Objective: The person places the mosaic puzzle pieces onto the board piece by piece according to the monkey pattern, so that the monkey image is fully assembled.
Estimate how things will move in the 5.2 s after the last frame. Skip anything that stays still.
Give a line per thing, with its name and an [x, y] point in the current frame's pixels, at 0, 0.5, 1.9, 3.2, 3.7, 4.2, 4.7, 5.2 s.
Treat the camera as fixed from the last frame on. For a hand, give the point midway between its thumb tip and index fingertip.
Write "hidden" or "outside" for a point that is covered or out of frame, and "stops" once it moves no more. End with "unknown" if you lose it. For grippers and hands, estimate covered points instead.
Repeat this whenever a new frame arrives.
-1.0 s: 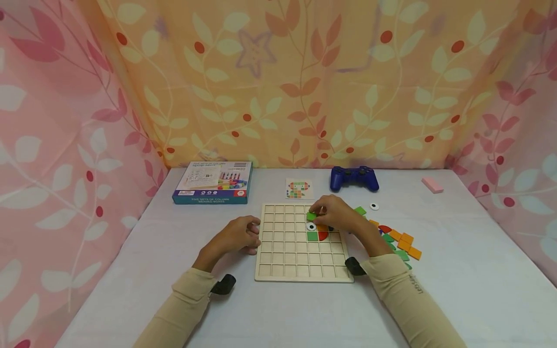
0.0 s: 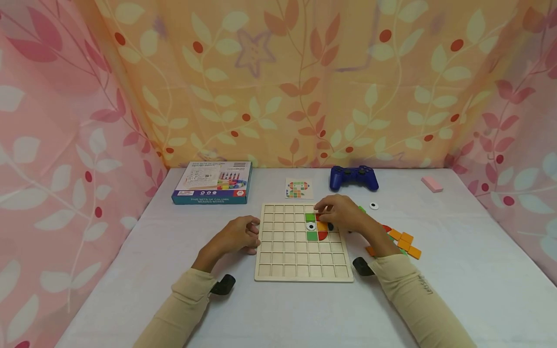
green square tile: hidden hidden [359, 217] [305, 217] [300, 217] stops
right hand: [316, 215] [342, 213] [358, 219] [303, 218] [298, 218] [299, 217] [306, 215] [335, 211]

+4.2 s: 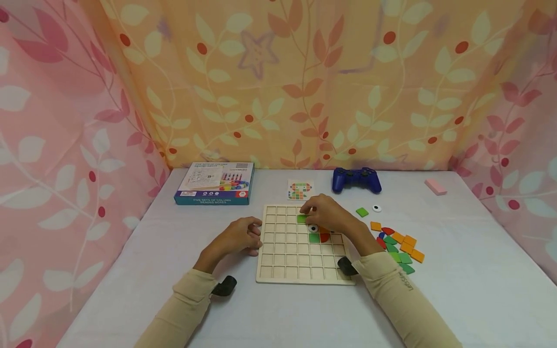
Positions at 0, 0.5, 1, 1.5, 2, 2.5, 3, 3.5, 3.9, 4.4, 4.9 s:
green square tile: [362, 212] [362, 212] [362, 212] [362, 212] [363, 213] [362, 214] [353, 213] [334, 213] [318, 214] [302, 216] [293, 217]
right hand: [301, 218] [308, 216] [337, 213] [356, 215] [360, 215] [361, 216] [354, 214] [334, 215] [317, 215] [301, 217] [291, 218]

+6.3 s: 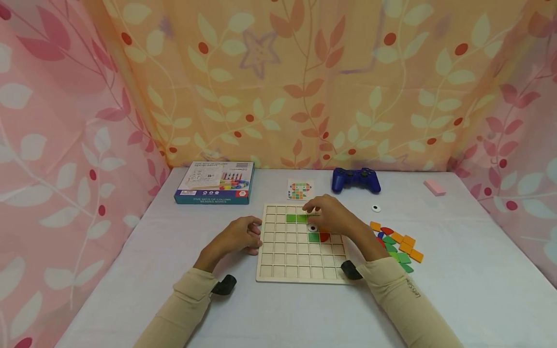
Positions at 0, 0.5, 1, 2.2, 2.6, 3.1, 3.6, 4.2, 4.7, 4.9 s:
red quarter-circle tile: [386, 231] hidden hidden [387, 226] [387, 223] [378, 221] [352, 220] [316, 220] [294, 218] [287, 217]
right hand: [305, 216] [341, 217] [368, 222] [386, 227] [388, 228] [376, 225] [352, 222] [314, 223] [293, 219] [286, 219]

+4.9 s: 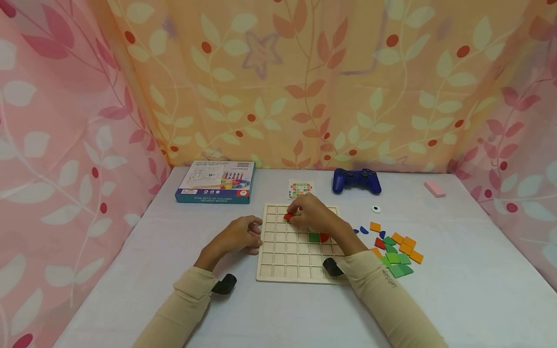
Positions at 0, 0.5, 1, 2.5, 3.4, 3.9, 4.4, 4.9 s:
orange square tile: [375, 226] [375, 226] [375, 226] hidden [375, 226] [377, 226] [370, 223] [341, 217]
right hand: [287, 218] [279, 220] [277, 221] [335, 219] [371, 228] [375, 231] [367, 226] [339, 220]

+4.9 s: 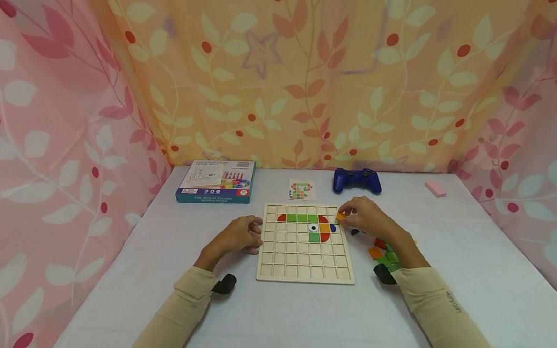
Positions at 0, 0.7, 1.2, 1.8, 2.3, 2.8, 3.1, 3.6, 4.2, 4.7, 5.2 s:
orange square tile: [341, 217] [305, 214] [287, 220] [282, 224] stops
right hand: [339, 219] [302, 217] [284, 223] [279, 228] [279, 230] [287, 227] [306, 226] [339, 227] [352, 232] stops

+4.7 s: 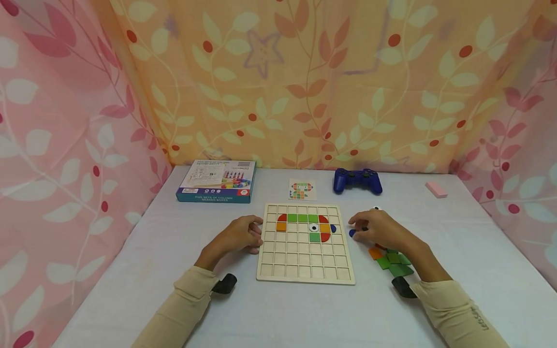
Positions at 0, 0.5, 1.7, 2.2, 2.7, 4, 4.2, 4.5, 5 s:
blue semicircle tile: [352, 233] [351, 233] [303, 223] [281, 224] [272, 225] stops
right hand: [350, 233] [350, 235] [301, 227] [279, 228] [270, 229] [282, 227] [292, 226] [311, 227] [347, 225]

